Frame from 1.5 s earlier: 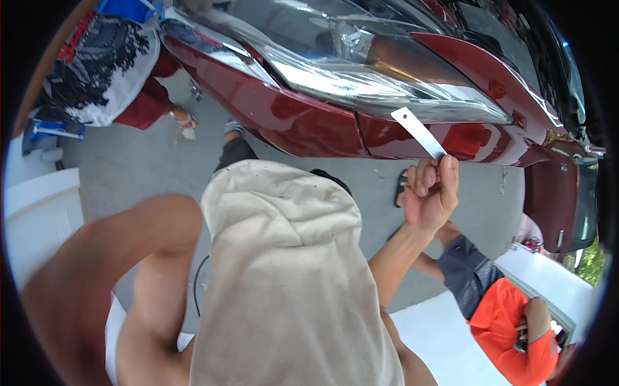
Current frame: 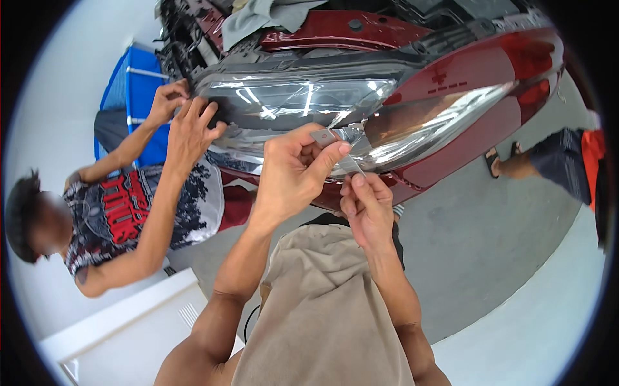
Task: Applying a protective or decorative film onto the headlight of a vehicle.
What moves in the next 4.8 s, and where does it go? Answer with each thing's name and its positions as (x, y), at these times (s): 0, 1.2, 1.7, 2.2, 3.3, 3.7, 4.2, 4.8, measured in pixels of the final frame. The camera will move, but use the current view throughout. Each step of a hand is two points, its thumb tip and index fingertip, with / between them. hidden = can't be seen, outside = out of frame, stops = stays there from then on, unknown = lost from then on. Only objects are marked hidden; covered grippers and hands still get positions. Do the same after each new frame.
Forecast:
silver snap-off cutter blade: (344, 154) (361, 126) (356, 129) (353, 129) (366, 133) (362, 130) (364, 129) (369, 128)
left hand: (345, 143)/(340, 149) (358, 112)/(351, 107) (353, 107)/(343, 102) (348, 104)/(337, 92) (368, 108)/(357, 101) (373, 108)/(359, 101) stops
right hand: (363, 176)/(353, 178) (367, 156)/(357, 156) (371, 156)/(358, 159) (367, 157)/(358, 163) unknown

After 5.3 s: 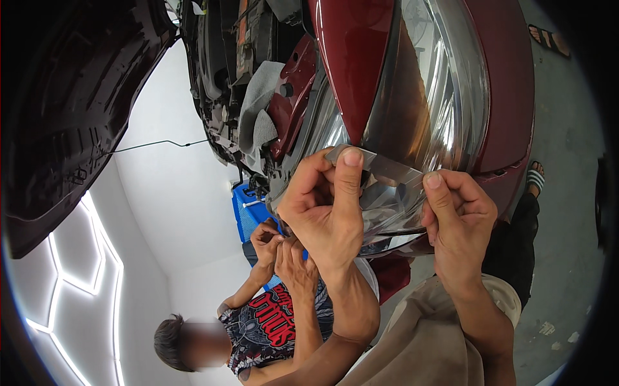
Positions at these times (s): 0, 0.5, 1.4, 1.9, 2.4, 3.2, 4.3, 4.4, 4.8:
silver snap-off cutter blade: (381, 166) (386, 164) (388, 158) (388, 160) (396, 163) (389, 155) (415, 131) (415, 129) (423, 113)
left hand: (349, 152)/(344, 156) (349, 151)/(343, 160) (348, 148)/(347, 162) (344, 155)/(350, 161) (353, 159)/(354, 160) (339, 162)/(340, 166) (367, 157)/(368, 164) (368, 159)/(369, 165) (381, 152)/(384, 164)
right hand: (431, 173)/(422, 180) (436, 162)/(430, 173) (438, 162)/(427, 169) (442, 162)/(430, 167) (452, 156)/(440, 158) (447, 140)/(437, 149) (467, 95)/(464, 106) (467, 88)/(463, 101) (460, 55)/(459, 77)

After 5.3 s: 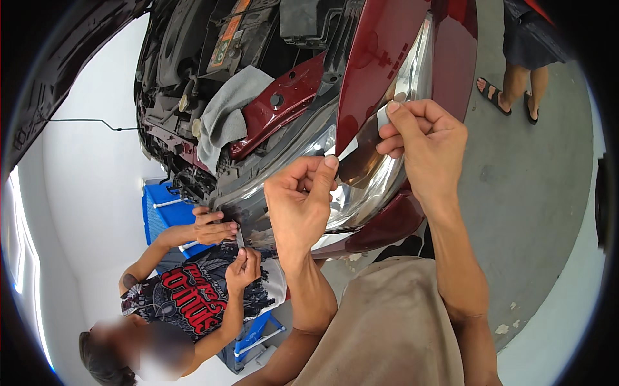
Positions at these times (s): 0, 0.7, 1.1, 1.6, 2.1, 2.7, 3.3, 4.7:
silver snap-off cutter blade: (364, 133) (359, 130) (354, 125) (328, 136) (296, 126) (294, 129) (332, 162) (337, 223)
left hand: (331, 155)/(333, 167) (329, 152)/(328, 167) (324, 145)/(326, 161) (300, 157)/(309, 166) (281, 166)/(290, 163) (284, 167)/(292, 162) (309, 195)/(322, 193) (324, 199)/(319, 200)
right hand: (391, 102)/(388, 112) (386, 101)/(388, 115) (383, 91)/(384, 107) (370, 126)/(380, 126) (356, 134)/(378, 106) (358, 127)/(377, 111) (409, 254)/(408, 246) (363, 213)/(367, 195)

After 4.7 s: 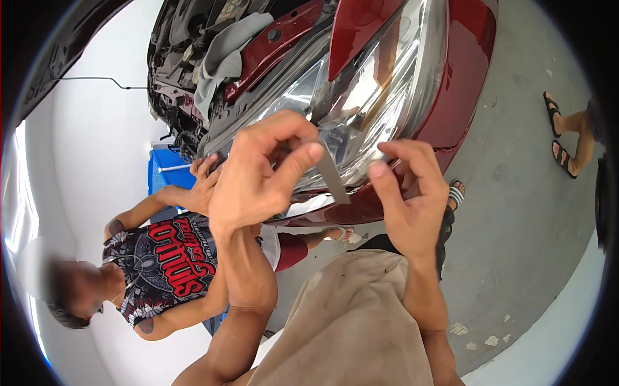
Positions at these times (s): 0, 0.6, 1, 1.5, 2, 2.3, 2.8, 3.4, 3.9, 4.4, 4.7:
silver snap-off cutter blade: (330, 173) (366, 159) (349, 99) (336, 103) (342, 104) (332, 94) (337, 101) (329, 112) (334, 116) (342, 116) (351, 119)
left hand: (317, 140)/(312, 143) (355, 170)/(353, 168) (332, 129)/(332, 134) (315, 130)/(325, 147) (318, 135)/(326, 160) (319, 134)/(326, 159) (322, 132)/(326, 157) (320, 133)/(327, 156) (334, 137)/(332, 158) (331, 140)/(336, 159) (338, 143)/(341, 159)
right hand: (363, 168)/(371, 149) (377, 138)/(375, 126) (374, 65)/(369, 56) (356, 64)/(346, 64) (359, 69)/(346, 74) (341, 53)/(327, 50) (348, 62)/(339, 58) (338, 83)/(330, 82) (335, 81)/(326, 77) (348, 97)/(338, 93) (353, 91)/(345, 87)

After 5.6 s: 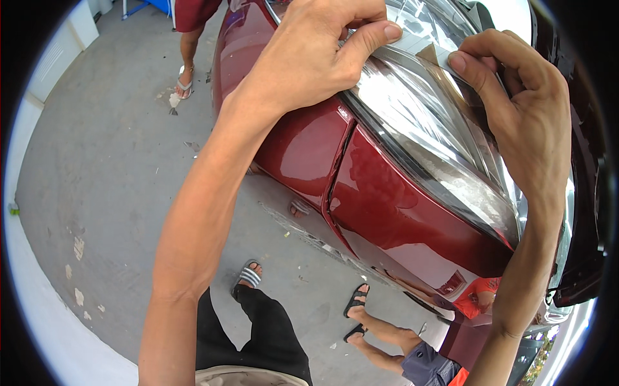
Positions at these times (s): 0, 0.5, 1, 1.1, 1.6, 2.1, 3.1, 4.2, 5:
silver snap-off cutter blade: (424, 49) (422, 44) (422, 47) (422, 46) (426, 58) (436, 64) (429, 74) (254, 117) (402, 238)
left hand: (392, 29)/(368, 31) (391, 24)/(365, 30) (389, 28)/(366, 31) (391, 30)/(367, 33) (405, 57)/(389, 52) (410, 71)/(386, 63) (378, 46)/(365, 51) (184, 131)/(205, 135) (384, 178)/(390, 174)
right hand: (457, 59)/(469, 60) (455, 54)/(462, 46) (454, 58)/(462, 47) (455, 59)/(463, 48) (459, 65)/(467, 57) (488, 73)/(475, 70) (477, 70)/(442, 68) (469, 128)/(471, 110) (481, 111)/(475, 102)

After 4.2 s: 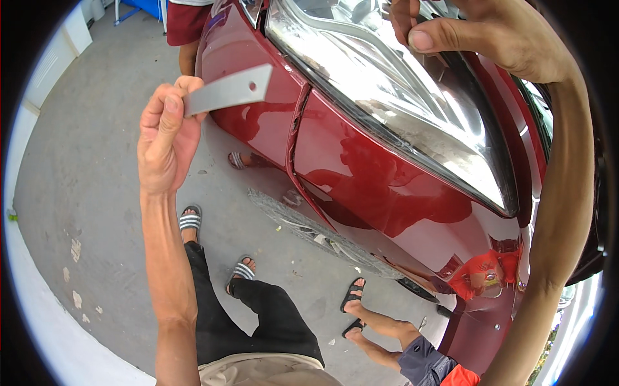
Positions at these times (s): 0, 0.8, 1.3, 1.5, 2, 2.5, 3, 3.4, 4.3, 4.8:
silver snap-off cutter blade: (226, 91) (363, 185) (449, 151) (450, 161) (423, 119) (440, 157) (457, 207) (459, 207) (465, 196) (444, 190)
left hand: (167, 104)/(185, 108) (334, 123)/(343, 122) (437, 105)/(433, 112) (438, 112)/(433, 116) (420, 95)/(409, 109) (421, 72)/(415, 99) (425, 56)/(420, 84) (428, 55)/(422, 85) (480, 95)/(506, 87) (484, 114)/(496, 107)
right hand: (404, 64)/(411, 55) (418, 51)/(418, 51) (406, 54)/(408, 57) (397, 47)/(398, 55) (447, 134)/(444, 130) (486, 246)/(475, 245) (475, 197)/(455, 192) (475, 198)/(459, 202) (482, 192)/(479, 174) (471, 176)/(448, 175)

